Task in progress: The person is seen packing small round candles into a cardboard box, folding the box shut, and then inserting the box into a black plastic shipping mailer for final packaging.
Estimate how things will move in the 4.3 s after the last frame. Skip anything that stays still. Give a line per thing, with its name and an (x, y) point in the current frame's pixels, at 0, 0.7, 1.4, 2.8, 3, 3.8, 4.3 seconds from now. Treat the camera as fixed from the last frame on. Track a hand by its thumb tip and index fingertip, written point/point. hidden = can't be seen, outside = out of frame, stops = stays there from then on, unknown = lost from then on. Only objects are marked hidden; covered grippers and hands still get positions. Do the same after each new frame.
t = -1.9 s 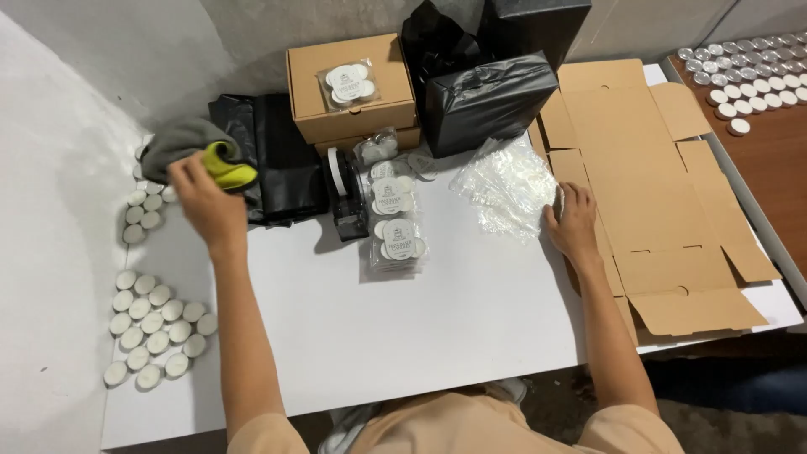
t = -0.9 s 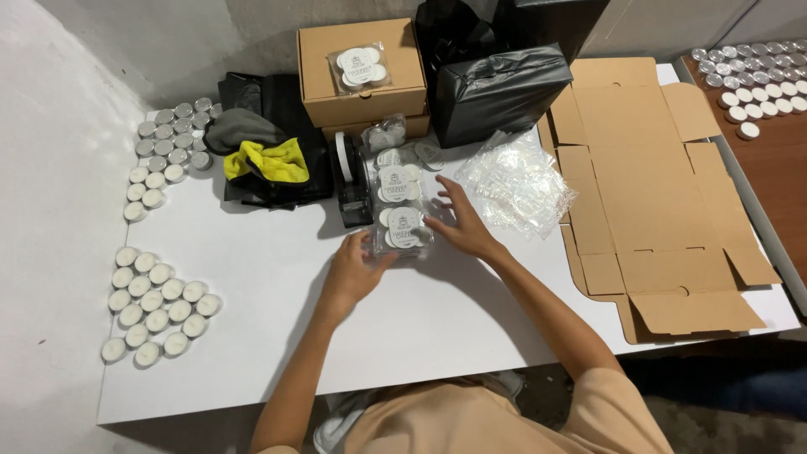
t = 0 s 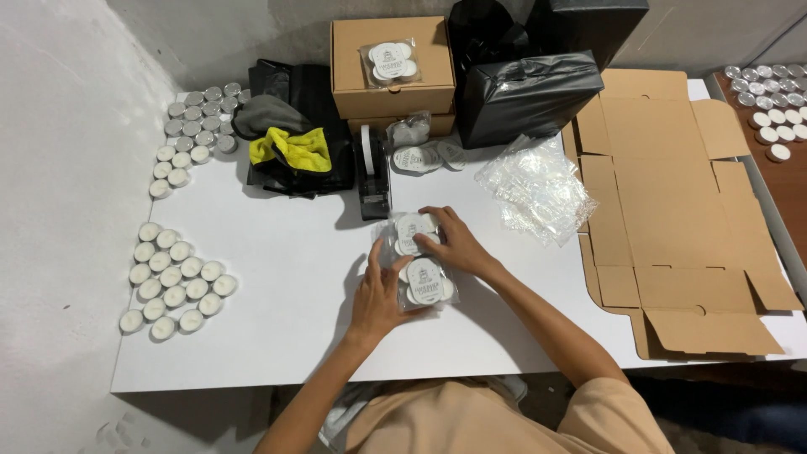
bagged pack of tealight candles: (425, 281) (332, 273) (322, 255) (293, 200) (291, 196) (306, 196) (306, 196)
bagged pack of tealight candles: (414, 233) (315, 228) (309, 211) hidden hidden hidden hidden
left hand: (435, 306)/(406, 254) (335, 311)/(320, 238) (343, 285)/(284, 210) (278, 197)/(268, 181) (278, 192)/(256, 173) (386, 247)/(386, 235) (423, 260)/(427, 249)
right hand: (414, 238)/(420, 211) (401, 248)/(404, 210) (372, 262)/(373, 243) (314, 229)/(306, 187) (320, 228)/(304, 192) (519, 203)/(519, 184) (700, 224)/(764, 236)

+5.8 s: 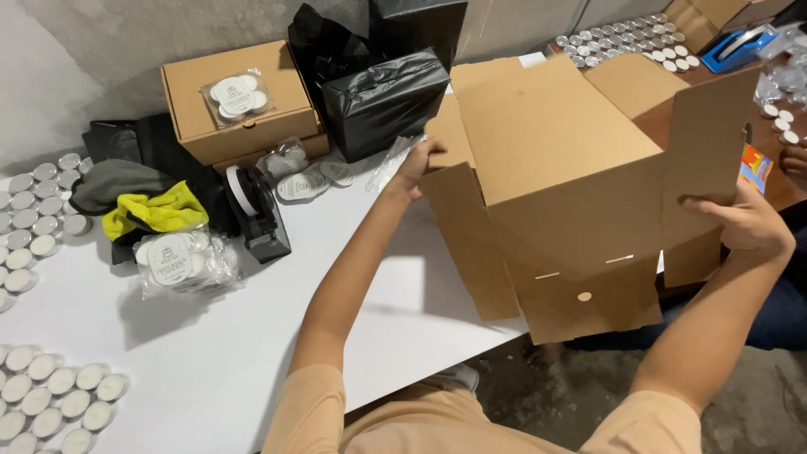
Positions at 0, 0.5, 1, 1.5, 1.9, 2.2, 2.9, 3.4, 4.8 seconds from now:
brown cardboard mailer box: (577, 233) (511, 211) (420, 192) (396, 230) (379, 228) (381, 228) (400, 229) (391, 223) (374, 215)
left hand: (446, 149)/(434, 153) (404, 117)/(405, 98) (294, 102)/(278, 135) (320, 145)/(303, 126) (289, 137)/(286, 112) (323, 171)/(298, 158) (328, 202)/(317, 199) (332, 223)/(327, 195) (339, 269)/(342, 268)
right hand: (687, 201)/(684, 190) (601, 205)/(598, 170) (505, 168)/(496, 145) (457, 147)/(449, 145) (393, 155)/(407, 138) (403, 153)/(410, 144) (432, 146)/(433, 136) (425, 144)/(428, 133) (428, 236)/(442, 230)

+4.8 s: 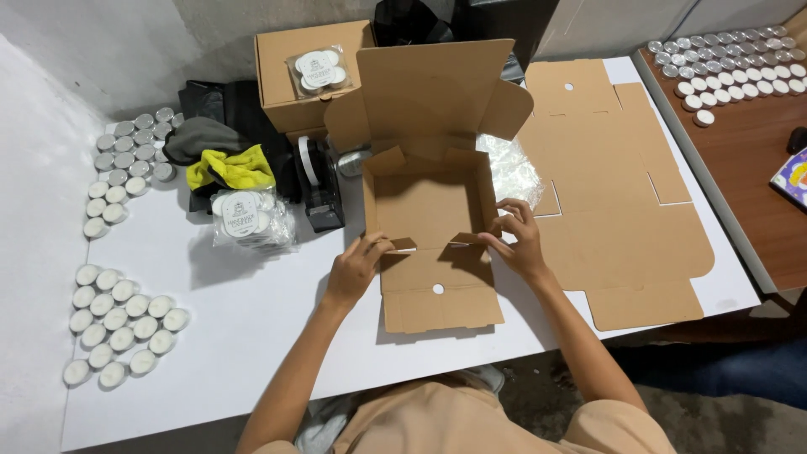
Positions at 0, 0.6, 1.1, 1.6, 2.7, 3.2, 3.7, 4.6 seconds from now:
brown cardboard mailer box: (429, 206) (432, 206) (431, 198) (431, 195) (414, 195) stops
bagged pack of tealight candles: (241, 213) (241, 213) (241, 213) (241, 213) (241, 213) (241, 218) (409, 212) (444, 185)
left hand: (384, 254)/(387, 253) (384, 316)/(401, 257) (396, 243)/(372, 220) (411, 243)/(400, 224) (284, 224)/(239, 197) (256, 247)/(231, 199) (409, 244)/(404, 185) (264, 244)/(234, 190)
right hand: (477, 235)/(492, 231) (483, 245)/(481, 239) (481, 246)/(514, 201) (470, 241)/(473, 197) (475, 231)/(494, 186) (480, 224)/(495, 188) (419, 212)/(425, 157) (449, 201)/(435, 190)

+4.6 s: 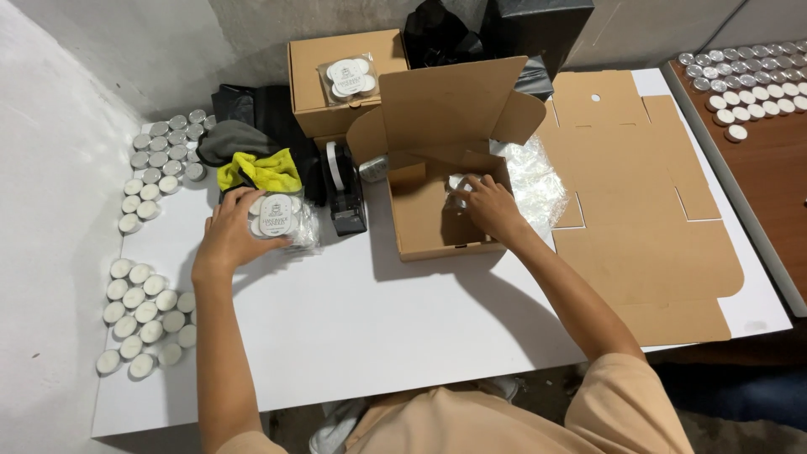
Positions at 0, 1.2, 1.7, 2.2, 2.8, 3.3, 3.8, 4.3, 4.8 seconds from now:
bagged pack of tealight candles: (275, 216) (418, 205) (413, 201) (414, 202) (416, 203) (416, 203) (416, 203) hidden hidden
bagged pack of tealight candles: hidden (280, 220) (279, 217) (405, 195) (467, 189) (470, 190) (474, 189) (478, 188) hidden
bagged pack of tealight candles: hidden hidden hidden (283, 223) (291, 221) (289, 210) (442, 187) (415, 198) (418, 198)
bagged pack of tealight candles: hidden hidden hidden hidden hidden hidden hidden (287, 225) (441, 186)
left hand: (291, 246)/(264, 193) (285, 257)/(268, 204) (291, 247)/(270, 201) (404, 224)/(392, 168) (310, 247)/(290, 194) (295, 247)/(273, 195) (361, 219)/(350, 173) (296, 250)/(282, 208) (440, 223)/(434, 155)
right hand: (470, 209)/(458, 197) (437, 215)/(429, 192) (423, 222)/(429, 199) (427, 203)/(430, 154) (467, 207)/(460, 190) (466, 192)/(463, 174) (447, 186)/(462, 153) (429, 200)/(426, 189) (439, 192)/(449, 138)

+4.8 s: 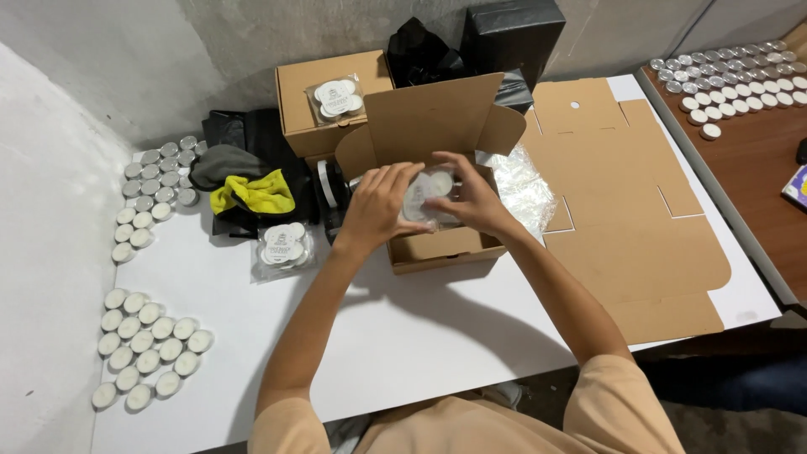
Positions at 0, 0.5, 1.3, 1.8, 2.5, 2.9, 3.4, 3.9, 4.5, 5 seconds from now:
bagged pack of tealight candles: (429, 195) (458, 196) stops
bagged pack of tealight candles: (284, 243) (291, 238) (367, 210) (407, 203) stops
bagged pack of tealight candles: hidden hidden (279, 244) (289, 245) (294, 245) (431, 206) (462, 231) (464, 235) stops
bagged pack of tealight candles: hidden hidden hidden hidden hidden (286, 252) (295, 249) (320, 242) (420, 241) (417, 245)
left hand: (431, 232)/(421, 166) (309, 252)/(298, 213) (363, 243)/(360, 185) (300, 254)/(289, 212) (301, 275)/(280, 230) (417, 239)/(411, 184) (292, 287)/(287, 231) (323, 273)/(303, 225) (390, 231)/(389, 212) (411, 242)/(402, 188)
right hand: (427, 202)/(434, 149) (467, 200)/(455, 188) (426, 203)/(423, 175) (417, 211)/(423, 172) (430, 199)/(428, 178) (432, 209)/(428, 180) (472, 233)/(468, 216) (468, 217)/(464, 207) (426, 239)/(422, 228) (460, 225)/(460, 184)

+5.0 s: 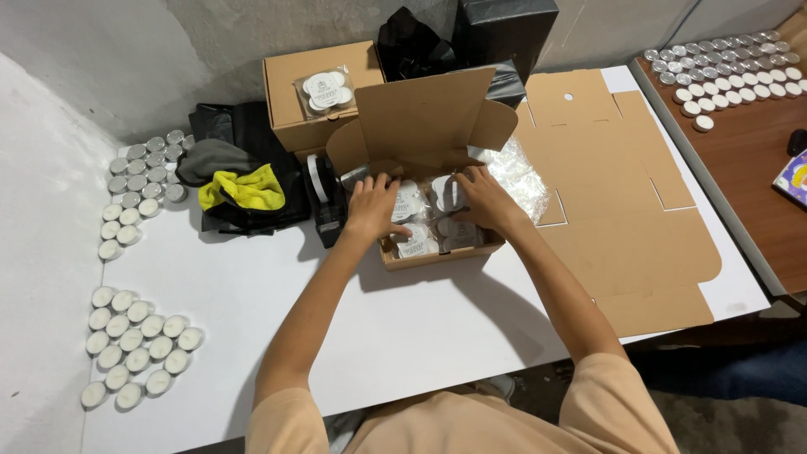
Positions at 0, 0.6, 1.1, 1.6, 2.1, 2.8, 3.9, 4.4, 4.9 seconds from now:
bagged pack of tealight candles: (451, 193) (450, 207) (447, 213) (447, 197) (449, 190) stops
bagged pack of tealight candles: (403, 201) (406, 211) (404, 217) (405, 204) stops
left hand: (405, 238)/(396, 183) (399, 239)/(400, 196) (404, 249)/(400, 200) (401, 223)/(401, 189) (398, 236)/(399, 187) (414, 249)/(411, 192) (415, 257)/(421, 249) (388, 192)/(352, 168) (361, 185)/(352, 177)
right hand: (454, 221)/(453, 179) (458, 231)/(451, 190) (456, 238)/(449, 196) (457, 218)/(447, 187) (463, 225)/(450, 184) (452, 237)/(447, 185) (444, 244)/(453, 237) (523, 132)/(526, 126) (499, 140)/(479, 140)

